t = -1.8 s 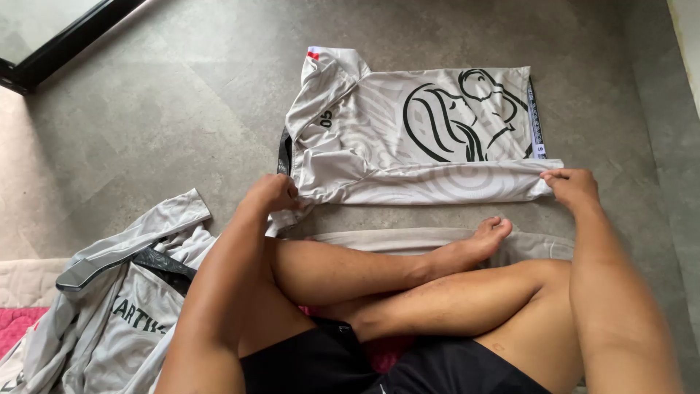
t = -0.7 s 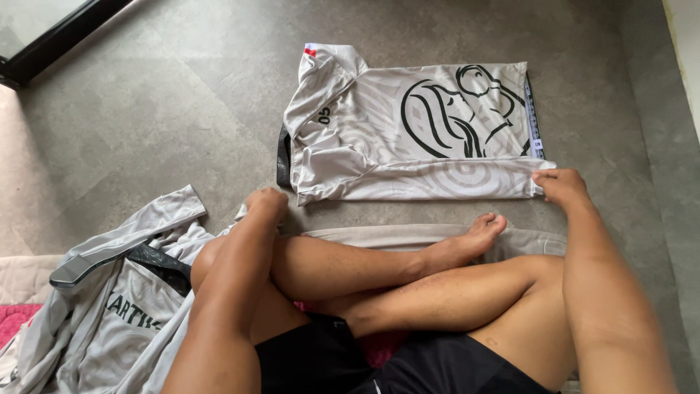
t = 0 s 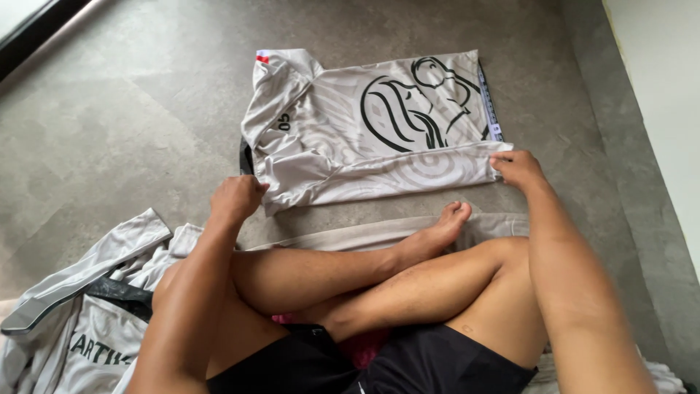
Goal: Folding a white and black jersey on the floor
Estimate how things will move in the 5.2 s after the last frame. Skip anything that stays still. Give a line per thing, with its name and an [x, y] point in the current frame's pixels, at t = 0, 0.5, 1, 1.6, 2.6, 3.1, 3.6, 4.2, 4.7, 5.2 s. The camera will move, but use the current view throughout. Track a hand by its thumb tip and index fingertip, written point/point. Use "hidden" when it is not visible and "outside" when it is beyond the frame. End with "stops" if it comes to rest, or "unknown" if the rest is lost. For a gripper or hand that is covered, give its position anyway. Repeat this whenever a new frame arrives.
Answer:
white and black jersey with mother-and-child drawing: [371, 131] [369, 132] [360, 149] [362, 148] [356, 153] [357, 152] [357, 150] [353, 139] [357, 138] [359, 155]
left hand: [263, 185]/[256, 192] [266, 197]/[259, 201] [261, 203]/[253, 197] [254, 193]/[243, 183] [245, 193]/[235, 186] [246, 196]/[236, 178] [248, 193]/[237, 179] [247, 168]/[244, 174] [260, 179]/[266, 166] [273, 217]/[267, 211]
right hand: [489, 162]/[491, 157] [496, 158]/[495, 154] [488, 159]/[489, 164] [478, 169]/[482, 171] [459, 145]/[463, 127] [461, 145]/[478, 127] [461, 145]/[465, 136] [463, 142]/[476, 118] [483, 134]/[483, 128] [464, 166]/[468, 170]

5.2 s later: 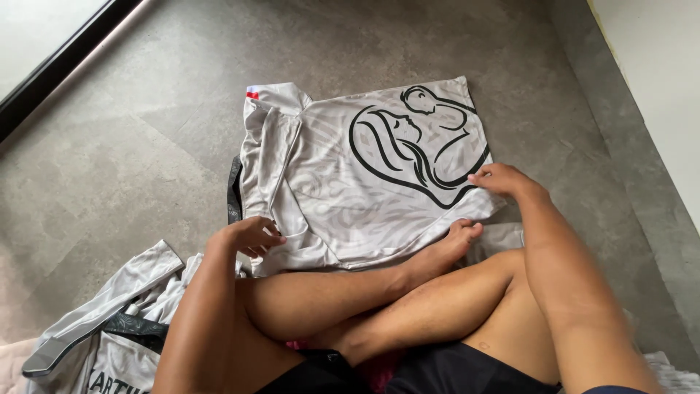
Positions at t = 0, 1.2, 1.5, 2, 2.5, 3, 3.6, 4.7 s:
white and black jersey with mother-and-child drawing: [363, 175] [363, 156] [365, 156] stops
left hand: [282, 242]/[276, 236] [259, 199]/[234, 185] [255, 235]/[257, 232] [252, 231]/[250, 212] [251, 244]/[246, 228] [247, 248]/[238, 229] [246, 249]/[234, 227] [247, 242]/[229, 232]
right hand: [468, 179]/[473, 182] [485, 173]/[482, 165] [490, 177]/[487, 170] [500, 188]/[511, 154] [507, 193]/[512, 188] [505, 197]/[524, 197] [501, 205]/[522, 210] [508, 202]/[512, 204]

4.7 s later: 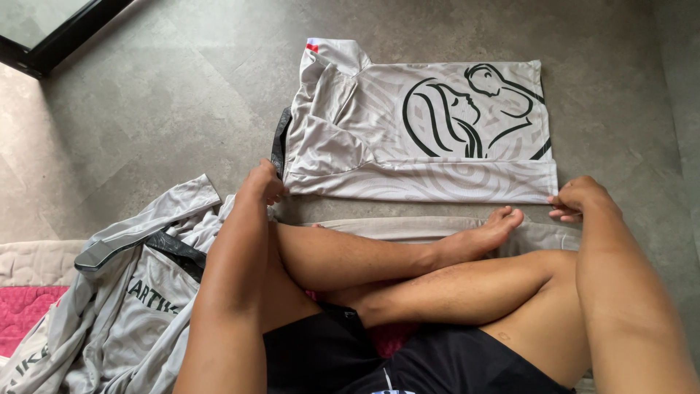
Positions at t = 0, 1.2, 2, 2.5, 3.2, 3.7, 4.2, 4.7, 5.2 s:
left hand: [282, 189]/[266, 177] [324, 178]/[311, 174] [325, 177]/[322, 179] [323, 178]/[323, 182] [322, 172]/[323, 178] [322, 181]/[322, 175] [322, 177]/[317, 177] [350, 193]/[366, 171] [353, 193]/[359, 174]
right hand: [548, 201]/[552, 204] [547, 169]/[570, 157] [385, 131]/[385, 109] [338, 96]/[341, 65] [389, 118]/[377, 103] [521, 127]/[525, 131] [505, 152]/[519, 137] [478, 163]/[466, 130] [450, 183]/[455, 154]

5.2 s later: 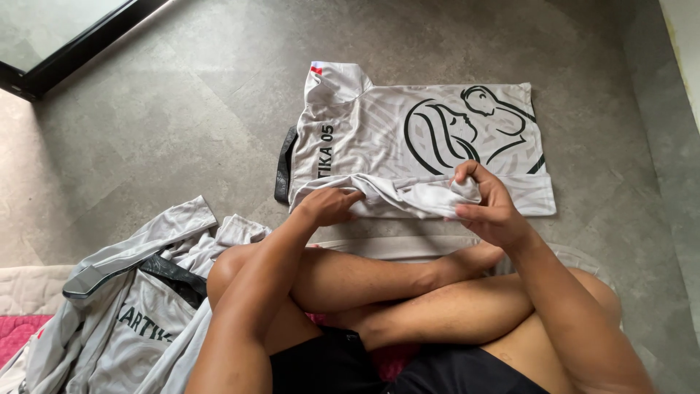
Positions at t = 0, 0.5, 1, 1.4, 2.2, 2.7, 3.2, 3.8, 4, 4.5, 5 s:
left hand: [354, 216]/[360, 198] [368, 222]/[372, 200] [352, 188]/[334, 164] [354, 193]/[340, 185] [312, 198]/[314, 198] [308, 193]/[311, 188] [302, 209]/[307, 201] [299, 206]/[305, 202] [298, 205]/[305, 201] [303, 207]/[306, 199] [347, 193]/[340, 183]
right hand: [456, 208]/[460, 179] [396, 228]/[392, 206] [408, 239]/[395, 221] [472, 215]/[465, 194] [535, 190]/[545, 172] [545, 196]/[537, 183] [537, 213]/[527, 189] [547, 167]/[546, 170] [548, 181]/[550, 184] [552, 180]/[556, 174] [540, 190]/[532, 182]

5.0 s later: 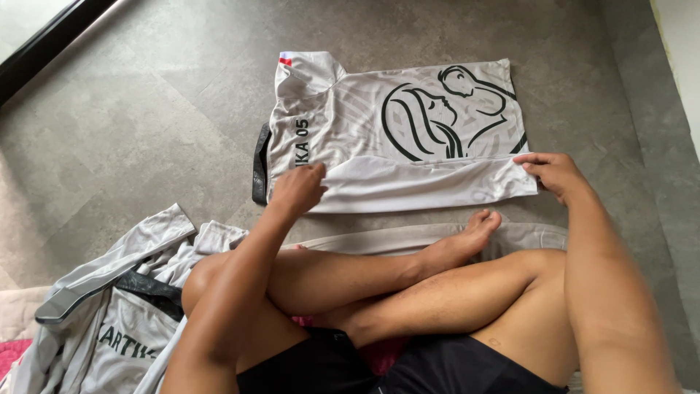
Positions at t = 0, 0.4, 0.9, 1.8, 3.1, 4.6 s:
left hand: [326, 188]/[318, 179] [383, 166]/[386, 152] [371, 150]/[375, 145] [275, 217]/[266, 201] [279, 211]/[261, 223] [267, 221]/[260, 224]
right hand: [524, 168]/[515, 161] [520, 166]/[515, 157] [523, 162]/[520, 151] [516, 171]/[511, 165] [522, 178]/[532, 175] [528, 185]/[537, 182]

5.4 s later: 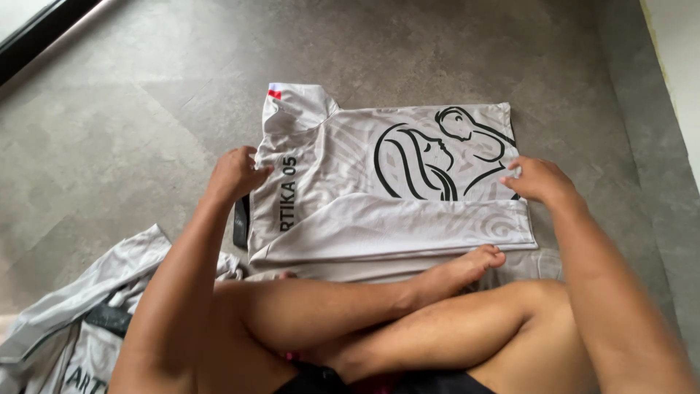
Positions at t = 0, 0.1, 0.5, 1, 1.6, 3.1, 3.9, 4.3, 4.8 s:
white and black jersey with mother-and-child drawing: [381, 181] [381, 181] [388, 183] [386, 187] [388, 207] [394, 208] stops
left hand: [271, 169]/[255, 152] [274, 142]/[255, 129] [287, 89]/[276, 115] [273, 92]/[273, 85] [283, 158]/[271, 146] [277, 145]/[280, 139] [279, 175]/[258, 163] [267, 182]/[263, 158] [266, 183]/[269, 157]
right hand: [501, 180]/[511, 170] [492, 170]/[500, 159] [495, 123]/[499, 101] [512, 128]/[512, 125] [517, 176]/[515, 166] [508, 185]/[507, 176] [517, 169]/[519, 169] [519, 170]/[543, 151] [526, 181]/[524, 161]

